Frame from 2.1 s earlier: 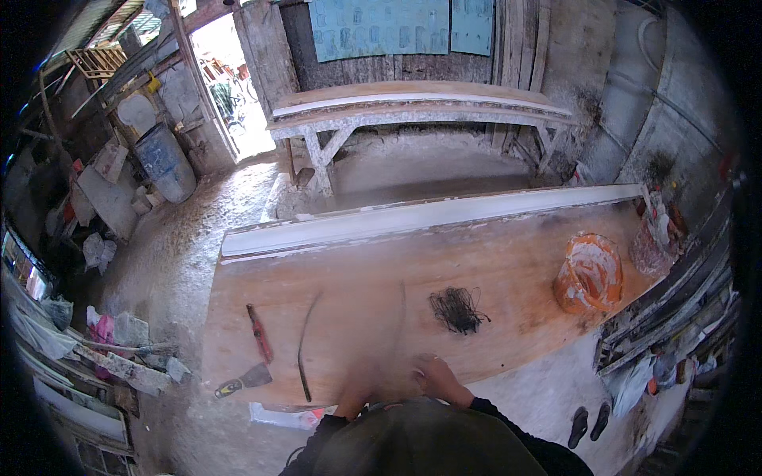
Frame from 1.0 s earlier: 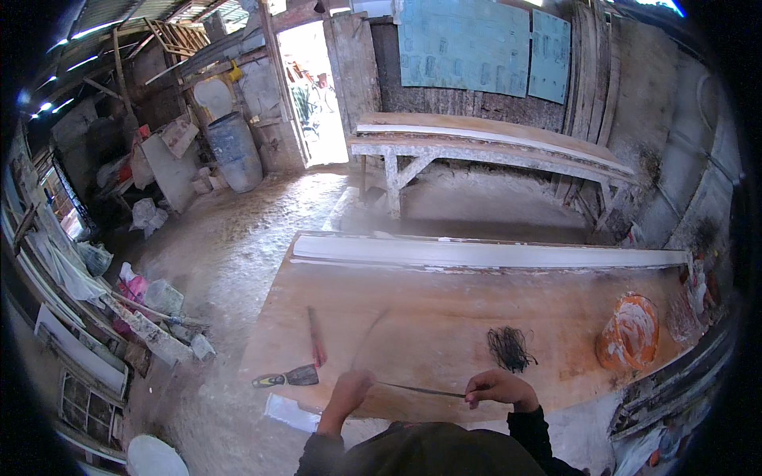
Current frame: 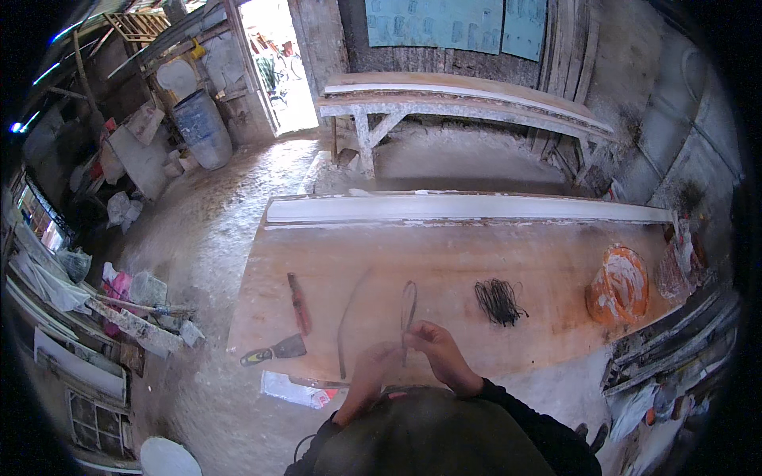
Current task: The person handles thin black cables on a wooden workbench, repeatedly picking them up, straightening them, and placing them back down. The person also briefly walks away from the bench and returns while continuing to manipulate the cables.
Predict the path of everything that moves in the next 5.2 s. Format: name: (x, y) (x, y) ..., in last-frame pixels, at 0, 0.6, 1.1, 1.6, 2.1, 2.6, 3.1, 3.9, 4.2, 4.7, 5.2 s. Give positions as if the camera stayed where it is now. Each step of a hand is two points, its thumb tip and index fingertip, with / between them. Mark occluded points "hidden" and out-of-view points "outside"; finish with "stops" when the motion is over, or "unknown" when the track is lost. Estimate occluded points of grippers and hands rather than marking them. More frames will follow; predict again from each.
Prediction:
thin black cable: (408, 303) (402, 308) (379, 317) (389, 330) (425, 343) (551, 365) (552, 401) (458, 398) (397, 359) (353, 329) (344, 325)
left hand: (400, 352)/(402, 349) (398, 360)/(398, 356) (387, 360)/(391, 360) (388, 357)/(397, 356) (443, 371)/(445, 368) (510, 393)/(510, 389) (514, 421)/(513, 414) (441, 413)/(413, 388) (390, 381)/(362, 358) (353, 342)/(347, 336) (350, 329)/(350, 323)
right hand: (408, 339)/(407, 336) (399, 345)/(399, 342) (392, 350)/(392, 342) (406, 370)/(402, 362) (463, 371)/(456, 374) (518, 398)/(524, 398) (522, 425)/(527, 423) (449, 413)/(445, 407) (392, 379)/(391, 374) (357, 343)/(357, 341) (359, 327)/(353, 328)

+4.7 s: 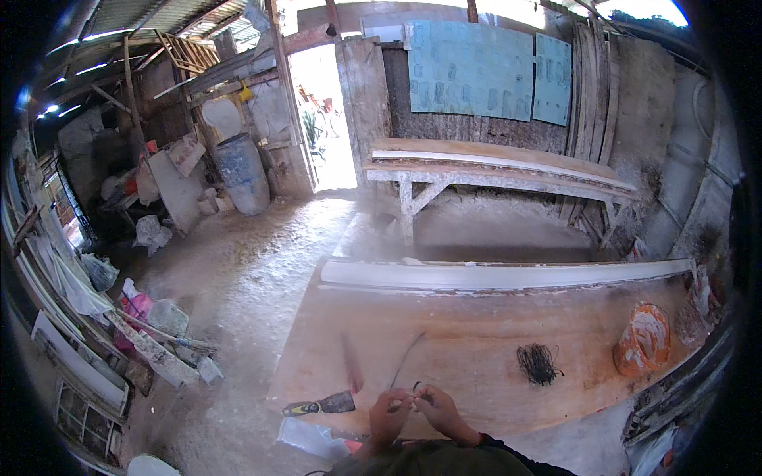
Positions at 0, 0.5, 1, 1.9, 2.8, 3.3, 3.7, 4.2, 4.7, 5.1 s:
thin black cable: (416, 388) (408, 386) (423, 372) (418, 370) (409, 378) (428, 387) (416, 378) (409, 390) (431, 393) (414, 379)
left hand: (410, 400)/(405, 395) (409, 388)/(409, 383) (410, 382)/(409, 379) (411, 394)/(413, 383) (397, 380)/(394, 374) (417, 406)/(420, 384) (395, 385)/(393, 380) (400, 383)/(397, 380) (419, 409)/(416, 410) (392, 379)/(389, 378)
right hand: (414, 401)/(414, 399) (419, 386)/(412, 388) (417, 384)/(416, 382) (431, 374)/(420, 370) (430, 380)/(422, 375) (434, 377)/(441, 371) (435, 377)/(439, 374) (425, 404)/(421, 403) (442, 373)/(444, 368) (433, 384)/(433, 383)

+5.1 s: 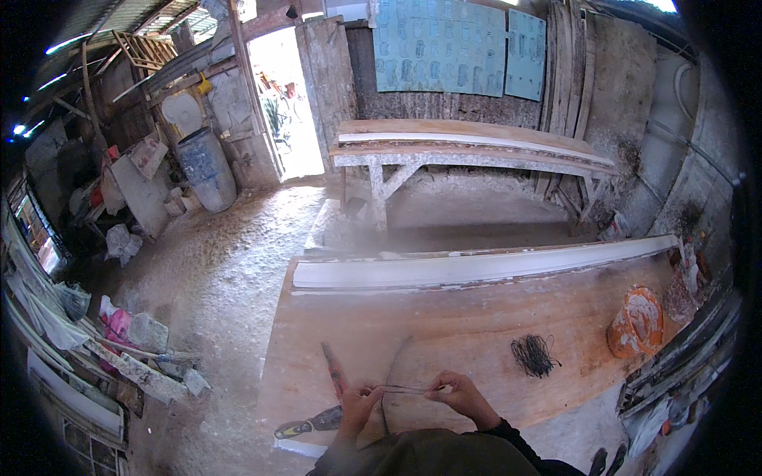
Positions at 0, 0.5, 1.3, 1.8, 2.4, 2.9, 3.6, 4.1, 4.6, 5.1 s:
thin black cable: (407, 390) (409, 401) (399, 406) (410, 391) (401, 391) (404, 399) (406, 396) (414, 398) (418, 393) (403, 404)
left hand: (383, 391)/(379, 390) (400, 399)/(398, 396) (379, 391)/(375, 392) (404, 408)/(404, 407) (377, 391)/(372, 391) (392, 392)/(388, 391) (384, 394)/(379, 393) (404, 399)/(398, 399) (408, 413)/(404, 410) (391, 391)/(389, 391)
right hand: (429, 395)/(428, 394) (424, 416)/(426, 411) (417, 420)/(414, 414) (423, 400)/(426, 397) (422, 393)/(421, 394) (426, 411)/(420, 410) (432, 404)/(427, 400) (432, 412)/(431, 409) (435, 384)/(436, 377) (427, 426)/(419, 420)

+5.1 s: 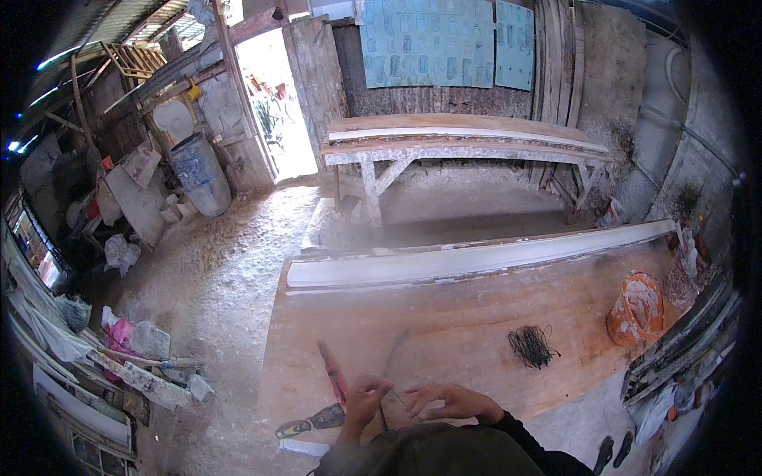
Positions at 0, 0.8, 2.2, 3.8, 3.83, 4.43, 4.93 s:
bunch of thin black cables: (383, 376) (383, 376) (383, 376) (417, 385) (414, 385) (412, 387) (413, 395)
left hand: (388, 387)/(386, 387) (384, 394)/(380, 394) (375, 385)/(374, 385) (408, 393)/(409, 391) stops
right hand: (423, 421)/(415, 416) (435, 408)/(432, 406) (416, 417)/(417, 415) (419, 391)/(424, 391) (419, 392)/(423, 391) (417, 396)/(420, 395) (423, 393)/(423, 394)

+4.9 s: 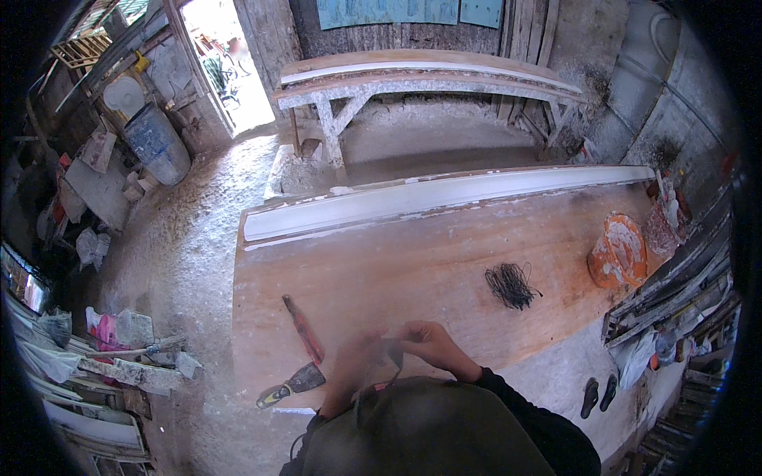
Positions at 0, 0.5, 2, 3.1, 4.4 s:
bunch of thin black cables: (388, 347) (388, 336) (391, 330) (305, 317) (383, 323)
left hand: (380, 341)/(382, 338) (378, 338)/(382, 335) (391, 341)/(390, 340) (310, 332)/(312, 326) (384, 340)/(382, 335)
right hand: (398, 345)/(398, 346) (398, 343)/(395, 343) (398, 341)/(401, 337) (453, 315)/(457, 316) (394, 336)/(391, 334)

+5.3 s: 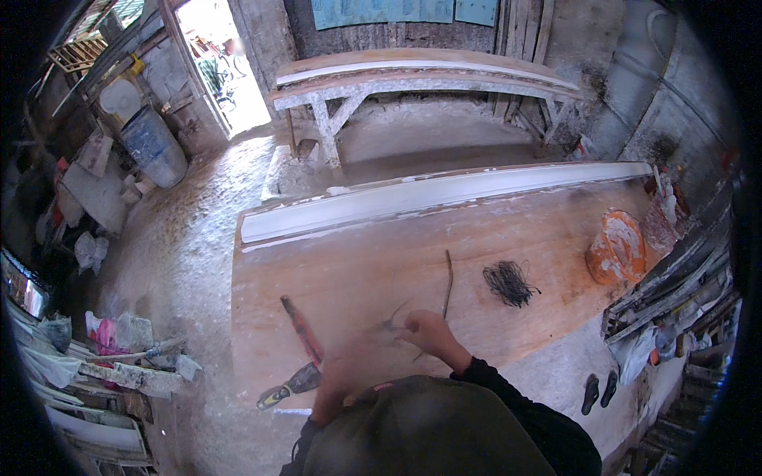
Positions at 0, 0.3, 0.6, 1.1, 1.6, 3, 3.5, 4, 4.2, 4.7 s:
bunch of thin black cables: (371, 333) (220, 352) (194, 353) (257, 337) (379, 335) (232, 323) (379, 313) (389, 315) stops
thin black cable: (400, 317) (438, 320) (445, 316) (450, 315) (438, 308) stops
thin black cable: hidden hidden hidden hidden hidden (467, 310) (431, 310) (391, 340) (383, 341) (441, 311)
left hand: (361, 347)/(364, 340) (219, 357)/(223, 345) (193, 363)/(195, 356) (259, 344)/(256, 341) (374, 338)/(373, 336) (244, 333)/(248, 333) (375, 321)/(355, 305) (356, 345)/(362, 331) (332, 344)/(334, 336) (343, 346)/(344, 344)
right hand: (404, 334)/(411, 329) (437, 322)/(445, 322) (446, 315)/(453, 317) (448, 316)/(455, 315) (386, 338)/(385, 330) (467, 307)/(470, 306) (430, 319)/(428, 310) (420, 341)/(417, 340) (439, 343)/(436, 344) (489, 305)/(480, 304)

